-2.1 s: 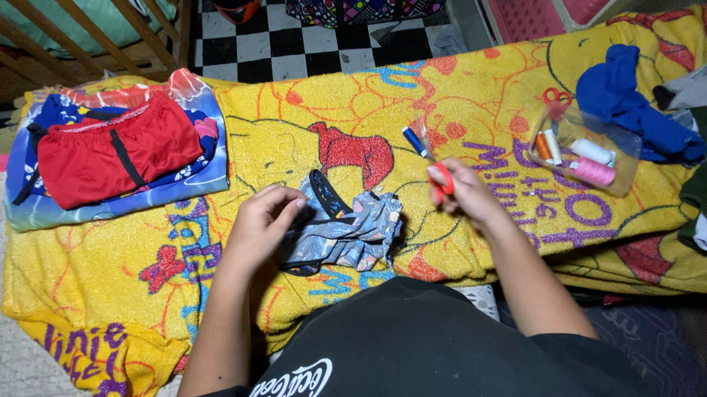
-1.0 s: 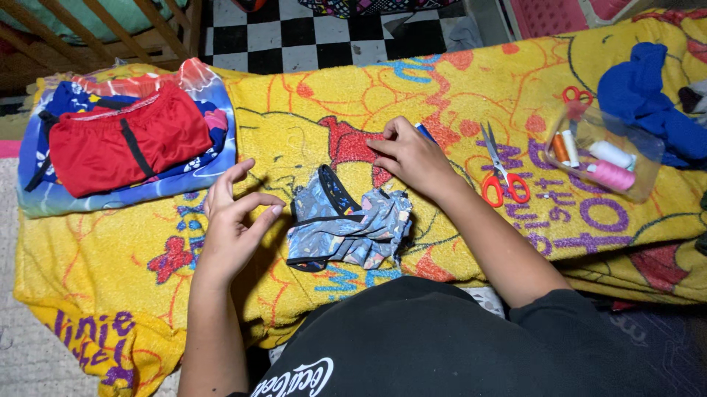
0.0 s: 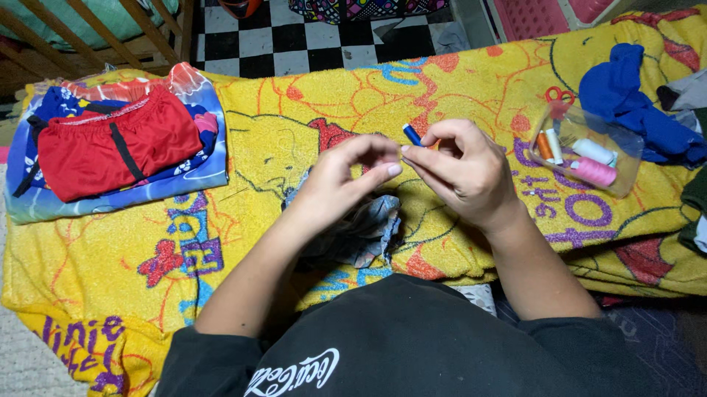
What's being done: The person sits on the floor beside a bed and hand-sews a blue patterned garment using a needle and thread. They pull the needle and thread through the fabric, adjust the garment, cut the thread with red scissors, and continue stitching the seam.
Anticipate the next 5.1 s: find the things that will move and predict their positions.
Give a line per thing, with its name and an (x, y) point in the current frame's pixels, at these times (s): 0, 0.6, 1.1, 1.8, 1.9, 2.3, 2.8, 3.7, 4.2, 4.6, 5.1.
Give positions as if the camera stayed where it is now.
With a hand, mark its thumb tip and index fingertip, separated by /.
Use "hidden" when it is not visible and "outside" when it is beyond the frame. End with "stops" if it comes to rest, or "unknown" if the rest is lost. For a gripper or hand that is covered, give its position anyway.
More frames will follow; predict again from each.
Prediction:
sewing needle with thread: (400, 154) (401, 158) (398, 160) (373, 135) (370, 132) (334, 97) (393, 146) (403, 145) (405, 149) stops
left hand: (395, 167)/(396, 157) (391, 163)/(396, 159) (387, 166)/(393, 164) (364, 139)/(367, 143) (360, 134)/(363, 136) (327, 102)/(334, 101) (381, 140)/(389, 144) (392, 147)/(397, 151) (391, 150)/(400, 150) (394, 149)/(401, 154) (399, 156)/(404, 160)
right hand: (411, 160)/(411, 151) (449, 127)/(450, 121) (406, 167)/(407, 154) (419, 163)/(429, 155) (417, 171)/(424, 162) (425, 237)/(417, 227) (401, 165)/(402, 149) (426, 157)/(422, 136) (417, 164)/(418, 157) (416, 151)/(415, 142) (418, 160)/(410, 140)

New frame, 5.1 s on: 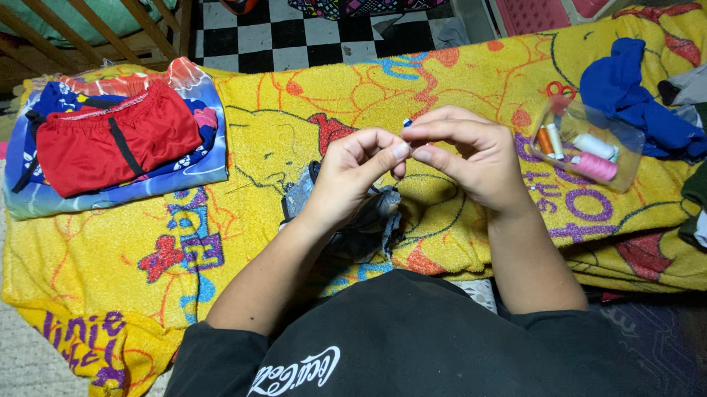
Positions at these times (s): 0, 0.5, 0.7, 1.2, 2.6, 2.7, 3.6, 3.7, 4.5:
sewing needle with thread: (411, 147) (411, 155) (412, 154) (501, 99) hidden hidden (377, 137) (375, 137) (386, 149)
left hand: (401, 150)/(406, 155) (399, 158)/(408, 167) (384, 157)/(391, 172) (302, 156)/(309, 166) (299, 106)/(303, 106) (329, 126)/(334, 125) (371, 140)/(373, 140) (366, 136)/(369, 136) (371, 151)/(372, 156)
right hand: (419, 155)/(412, 135) (419, 151)/(423, 148) (470, 110)/(463, 110) (572, 62)/(569, 70) (449, 161)/(452, 157) (426, 174)/(427, 166) (397, 143)/(377, 131) (386, 150)/(377, 140) (399, 146)/(397, 137)

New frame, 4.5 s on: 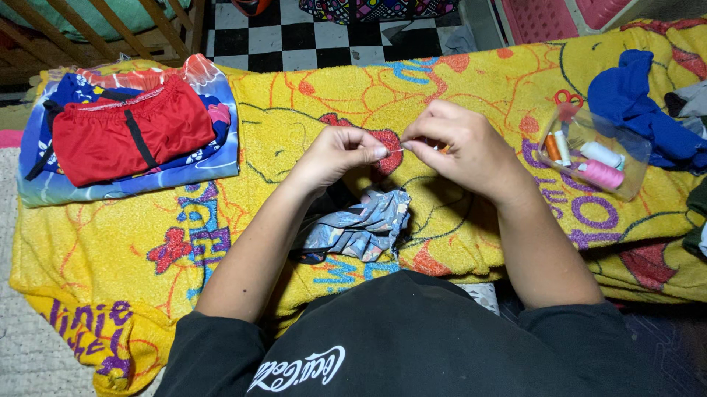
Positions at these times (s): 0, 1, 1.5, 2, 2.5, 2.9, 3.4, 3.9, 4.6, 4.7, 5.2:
sewing needle with thread: (395, 150) (403, 141) (393, 145) (387, 142) (381, 134) (377, 128) (402, 128) (401, 139) (387, 144) (385, 141) (403, 140)
left hand: (381, 152)/(381, 157) (391, 145)/(378, 157) (382, 144)/(377, 151) (378, 142)/(372, 148) (366, 121)/(374, 125) (369, 115)/(377, 117) (381, 140)/(376, 146) (379, 143)/(374, 145) (380, 141)/(382, 147) (375, 137)/(376, 142) (387, 151)/(385, 153)
right hand: (410, 146)/(408, 138) (413, 139)/(419, 136) (405, 144)/(410, 143) (402, 154)/(406, 149) (386, 151)/(387, 141) (367, 153)/(373, 145) (410, 127)/(412, 125) (412, 133)/(412, 131) (381, 163)/(378, 152) (394, 152)/(393, 138) (416, 140)/(418, 137)

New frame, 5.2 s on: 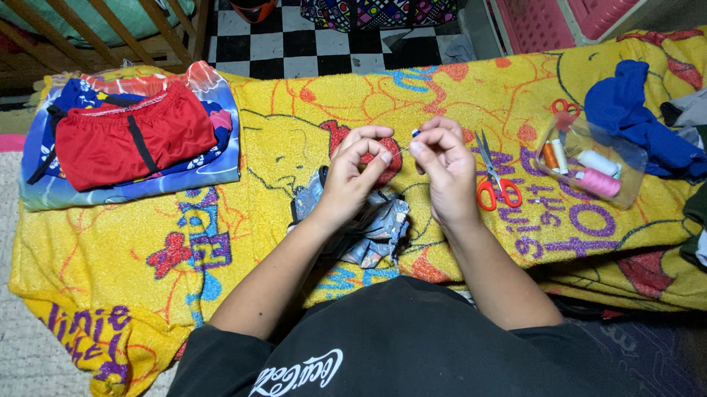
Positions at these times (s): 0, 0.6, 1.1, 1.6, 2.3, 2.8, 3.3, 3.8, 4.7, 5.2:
sewing needle with thread: (403, 148) (406, 147) (448, 130) (497, 103) (534, 105) (438, 144) (357, 177) (370, 171) (395, 166) (390, 171)
left hand: (387, 159)/(385, 160) (396, 158)/(401, 152) (382, 170)/(384, 172) (318, 163)/(322, 169) (291, 166)/(292, 175) (337, 176)/(342, 180) (336, 177)/(327, 196) (347, 177)/(350, 152) (346, 178)/(351, 178) (381, 181)/(383, 188)
right hand: (415, 148)/(418, 145) (414, 143)/(419, 137) (471, 117)/(470, 119) (533, 85)/(532, 90) (581, 76)/(573, 81) (386, 175)/(381, 133) (372, 178)/(370, 179) (379, 172)/(380, 173) (406, 166)/(412, 170) (395, 171)/(401, 175)

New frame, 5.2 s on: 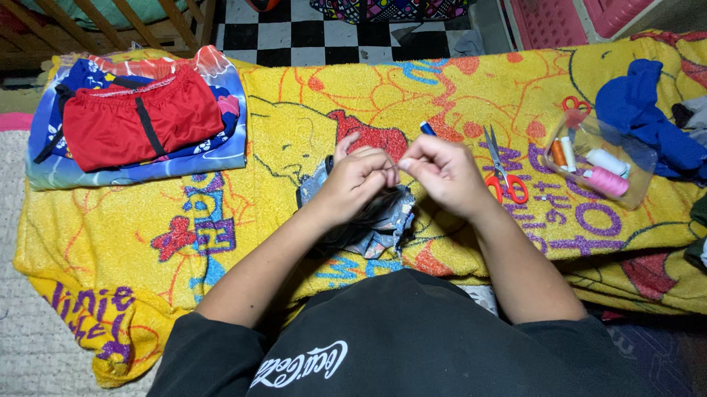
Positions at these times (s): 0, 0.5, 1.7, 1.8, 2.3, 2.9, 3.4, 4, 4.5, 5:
red-handled scissors: (500, 171) (500, 171) (500, 171) (500, 171) (500, 171) (500, 171) (500, 171) (499, 175) (520, 182) (451, 209)
sewing needle with thread: (398, 164) (436, 148) (407, 180) (401, 186) (411, 166) (410, 165) (404, 157) hidden hidden (393, 180)
left hand: (388, 174)/(390, 181) (349, 168)/(351, 180) (393, 179)/(393, 182) (389, 184)/(385, 185) (389, 172)/(391, 173) (370, 160)/(384, 170) (361, 156)/(366, 177) (382, 169)/(388, 150) (384, 173)/(395, 152) (384, 183)/(401, 157)
right hand: (403, 165)/(408, 169) (443, 149)/(443, 151) (416, 176)/(420, 181) (414, 185)/(417, 190) (429, 159)/(429, 163) (449, 156)/(451, 186) (431, 148)/(434, 171) (493, 191)/(519, 187) (522, 208)/(530, 206) (482, 226)/(467, 223)

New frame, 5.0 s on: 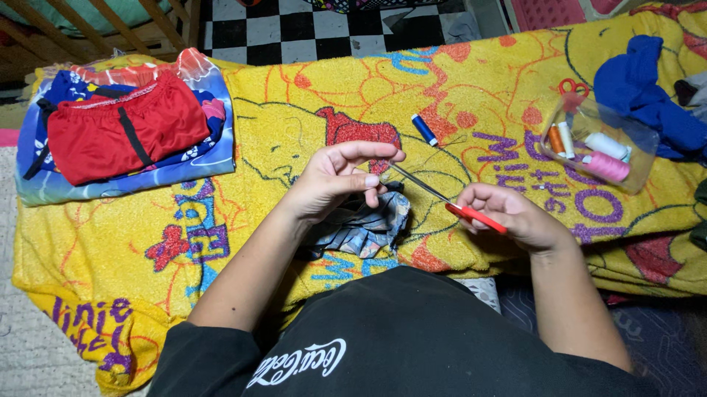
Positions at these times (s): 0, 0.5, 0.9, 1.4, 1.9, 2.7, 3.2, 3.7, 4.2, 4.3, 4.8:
red-handled scissors: (444, 201) (433, 201) (429, 199) (427, 198) (487, 139) (499, 152) (503, 161) stops
sewing needle with thread: (383, 174) (380, 177) hidden hidden hidden hidden (443, 148) (540, 122) (559, 124) hidden hidden
left hand: (374, 178)/(390, 150) (374, 181)/(394, 154) (377, 186)/(397, 160) (380, 184)/(400, 161) (378, 192)/(385, 133) (304, 171)/(294, 127) (293, 141)/(279, 97) (251, 91)/(234, 66) (354, 158)/(361, 154) (386, 185)/(394, 175) (402, 186)/(400, 161)
right hand: (478, 216)/(463, 213) (463, 215)/(449, 211) (460, 213)/(445, 210) (457, 211)/(444, 209) (493, 169)/(506, 162) (491, 166)/(493, 160) (447, 152)/(449, 148) (541, 108)/(545, 110) (574, 115)/(571, 110) (522, 148)/(509, 141) (414, 201)/(416, 183)

